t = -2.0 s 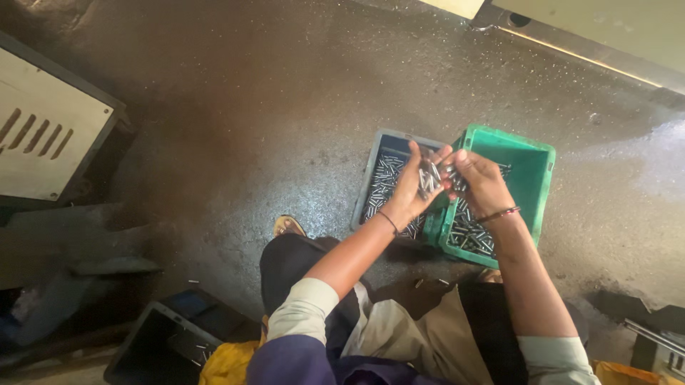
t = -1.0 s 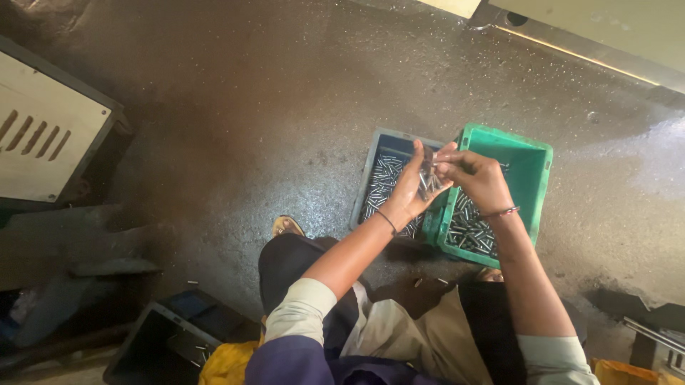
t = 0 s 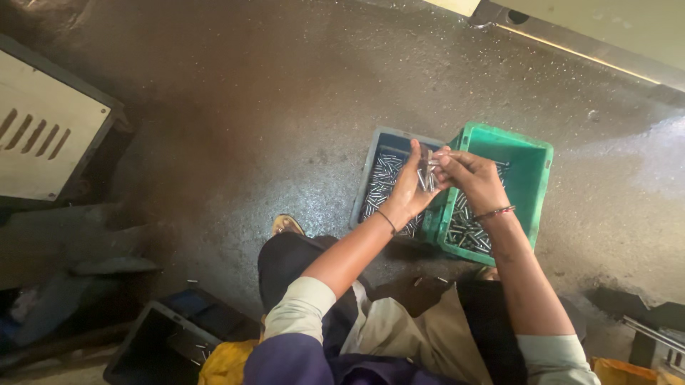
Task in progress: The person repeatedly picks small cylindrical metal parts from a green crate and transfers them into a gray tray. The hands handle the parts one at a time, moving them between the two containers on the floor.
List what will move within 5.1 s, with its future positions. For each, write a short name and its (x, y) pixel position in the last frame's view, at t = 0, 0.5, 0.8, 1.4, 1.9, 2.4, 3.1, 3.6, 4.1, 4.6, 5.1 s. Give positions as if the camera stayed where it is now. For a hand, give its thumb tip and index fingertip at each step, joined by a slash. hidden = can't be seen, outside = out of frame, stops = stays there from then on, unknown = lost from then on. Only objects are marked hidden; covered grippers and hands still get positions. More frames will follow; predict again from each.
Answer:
small metal plug gauge: (430, 157) (431, 159) (431, 159) (438, 159) (432, 158) (433, 159) (415, 151) (428, 157) (421, 153) (422, 154) (433, 157)
left hand: (411, 143)/(447, 152) (413, 142)/(446, 151) (415, 146)/(444, 151) (419, 147)/(447, 156) (412, 143)/(456, 146) (415, 145)/(454, 152) (396, 140)/(436, 140) (411, 142)/(449, 149) (402, 140)/(442, 142) (405, 140)/(441, 144) (417, 140)/(454, 147)
right hand: (445, 160)/(437, 159) (438, 162)/(434, 158) (437, 162)/(437, 157) (437, 164)/(437, 164) (438, 173)/(442, 170) (441, 166)/(438, 163) (432, 178)/(434, 173) (444, 159)/(435, 157) (453, 155)/(446, 167) (441, 168)/(434, 164) (459, 151)/(443, 155)

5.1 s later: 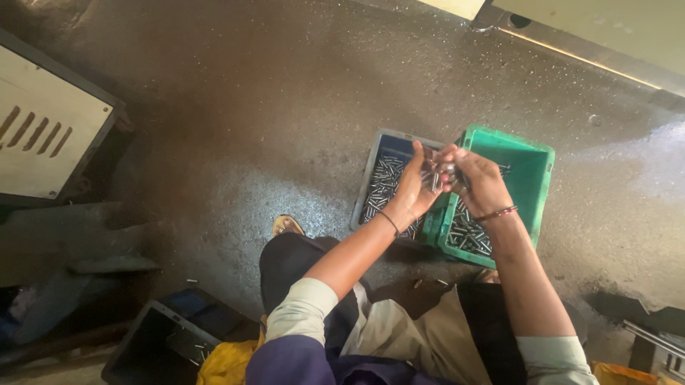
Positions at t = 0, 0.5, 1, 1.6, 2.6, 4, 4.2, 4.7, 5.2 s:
small metal plug gauge: (435, 158) (425, 157) (435, 161) (430, 157) (413, 147) (422, 152) (426, 154) (439, 160) (431, 156)
handful of cylindrical metal pins: (433, 180) (428, 177) (431, 178) (429, 175) (413, 165) (424, 172) (427, 172) (432, 172) (447, 173)
left hand: (418, 142)/(455, 149) (406, 146)/(444, 148) (417, 143)/(454, 153) (412, 142)/(449, 148) (393, 133)/(429, 135) (403, 137)/(441, 139) (408, 137)/(446, 144) (421, 143)/(452, 152) (410, 140)/(447, 145)
right hand: (460, 153)/(444, 157) (440, 170)/(436, 171) (453, 155)/(442, 162) (447, 163)/(438, 162) (432, 172)/(433, 164) (429, 181)/(436, 174) (440, 171)/(440, 161) (446, 164)/(442, 156) (434, 180)/(438, 170)

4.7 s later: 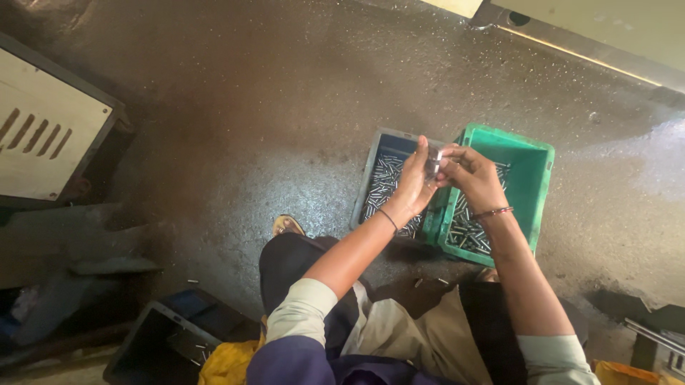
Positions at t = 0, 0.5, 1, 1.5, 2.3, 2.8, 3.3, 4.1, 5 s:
small metal plug gauge: (438, 158) (429, 154) (435, 159) (414, 146) (428, 151) (434, 156) (437, 161) (436, 159) (437, 146)
handful of cylindrical metal pins: (431, 170) (446, 171) (446, 175) (453, 176) hidden hidden hidden hidden hidden
handful of cylindrical metal pins: hidden hidden hidden hidden hidden hidden (458, 215) (488, 199) (453, 175)
left hand: (420, 141)/(451, 150) (408, 138)/(446, 143) (419, 140)/(451, 151) (394, 136)/(414, 141) (409, 140)/(428, 150) (414, 144)/(432, 154) (419, 150)/(435, 158) (420, 148)/(433, 158) (424, 157)/(443, 157)
right hand: (445, 161)/(441, 154) (433, 178)/(437, 168) (444, 158)/(437, 156) (463, 155)/(447, 164) (442, 194)/(458, 176) (443, 235)/(449, 205) (435, 223)/(443, 199) (505, 182)/(498, 178) (487, 155)/(470, 159)

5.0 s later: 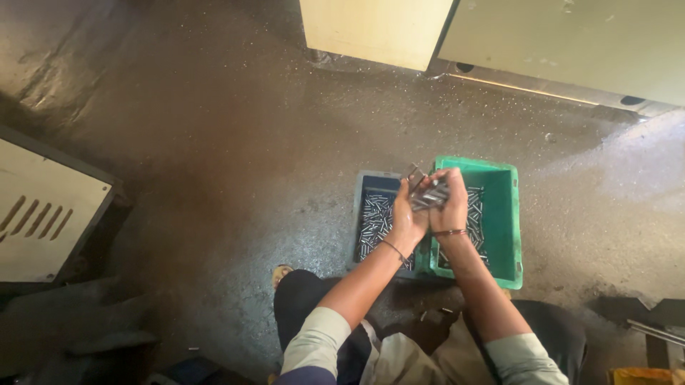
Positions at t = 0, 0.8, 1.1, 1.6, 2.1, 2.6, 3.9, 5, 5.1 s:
small metal plug gauge: (413, 173) (421, 181) (426, 182) (428, 183) (428, 182) (413, 186) (422, 185) (410, 182) (408, 180)
handful of cylindrical metal pins: (430, 196) (417, 207) (418, 210) (417, 209) (418, 209) (412, 213) (413, 208) (409, 207) (405, 206)
left hand: (403, 184)/(420, 182) (403, 181)/(420, 189) (409, 178)/(426, 186) (411, 177)/(426, 186) (414, 174)/(427, 184) (401, 180)/(412, 186) (405, 174)/(421, 186) (392, 179)/(409, 190) (391, 176)/(409, 188)
right hand: (454, 174)/(441, 179) (434, 182)/(427, 181) (431, 185)/(431, 179) (439, 186)/(434, 183) (434, 184)/(433, 182) (413, 207)/(411, 193) (427, 191)/(426, 186) (425, 186)/(419, 191) (410, 208)/(409, 197)

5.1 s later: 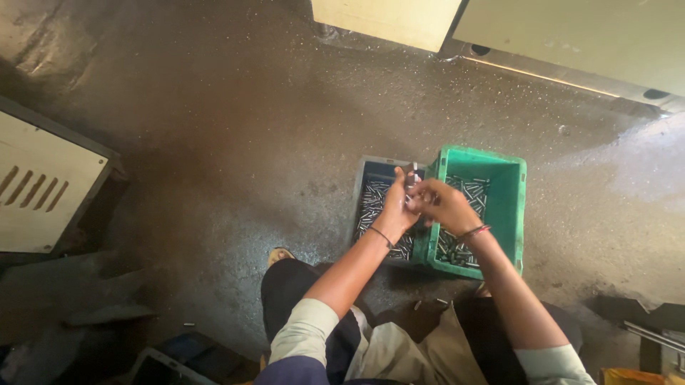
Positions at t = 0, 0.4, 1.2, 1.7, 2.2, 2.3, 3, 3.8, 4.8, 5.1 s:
small metal plug gauge: (415, 172) (421, 173) (419, 179) (417, 182) (429, 180) (429, 180) (410, 173) (416, 175) (412, 183) (415, 183)
left hand: (398, 166)/(415, 180) (404, 178)/(420, 181) (404, 164)/(420, 181) (404, 165)/(418, 182) (413, 161)/(428, 178) (413, 161)/(428, 180) (394, 166)/(410, 178) (399, 174)/(413, 183) (399, 166)/(415, 184) (402, 164)/(423, 181)
right hand: (415, 203)/(415, 191) (414, 203)/(414, 192) (424, 187)/(422, 182) (423, 187)/(420, 182) (423, 182)/(424, 185) (424, 182)/(427, 184) (407, 208)/(406, 193) (408, 207)/(414, 203) (420, 188)/(418, 183) (420, 184)/(417, 183)

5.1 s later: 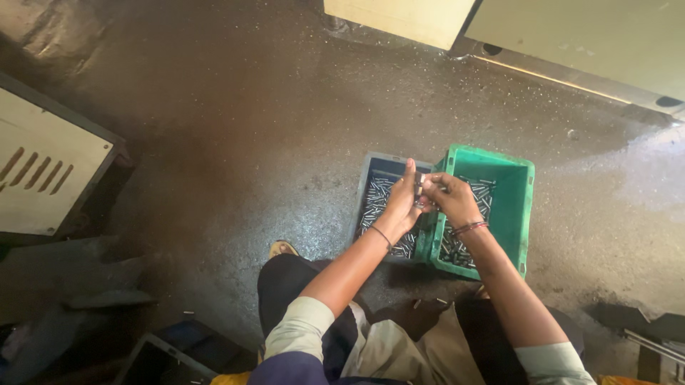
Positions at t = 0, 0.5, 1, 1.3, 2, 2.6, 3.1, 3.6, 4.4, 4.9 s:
small metal plug gauge: (422, 182) (409, 174) (415, 175) (417, 178) (411, 178) (418, 178) (420, 180) (421, 181) (392, 168) (410, 176)
handful of cylindrical metal pins: (418, 199) (411, 193) (412, 194) (415, 196) (411, 195) (422, 199) (422, 201) (423, 199) (403, 182) (414, 195)
left hand: (409, 162)/(429, 180) (390, 162)/(407, 177) (393, 164)/(419, 174) (397, 165)/(423, 177) (394, 173)/(419, 185) (400, 166)/(424, 180) (404, 168)/(438, 177) (401, 165)/(433, 178) (370, 159)/(396, 168) (388, 169)/(412, 180)
right hand: (427, 183)/(424, 181) (433, 182)/(431, 178) (417, 194)/(427, 185) (416, 196)/(425, 187) (411, 196)/(417, 191) (433, 178)/(424, 178) (428, 180)/(424, 182) (434, 172)/(425, 179) (431, 180)/(429, 177) (414, 198)/(420, 185)

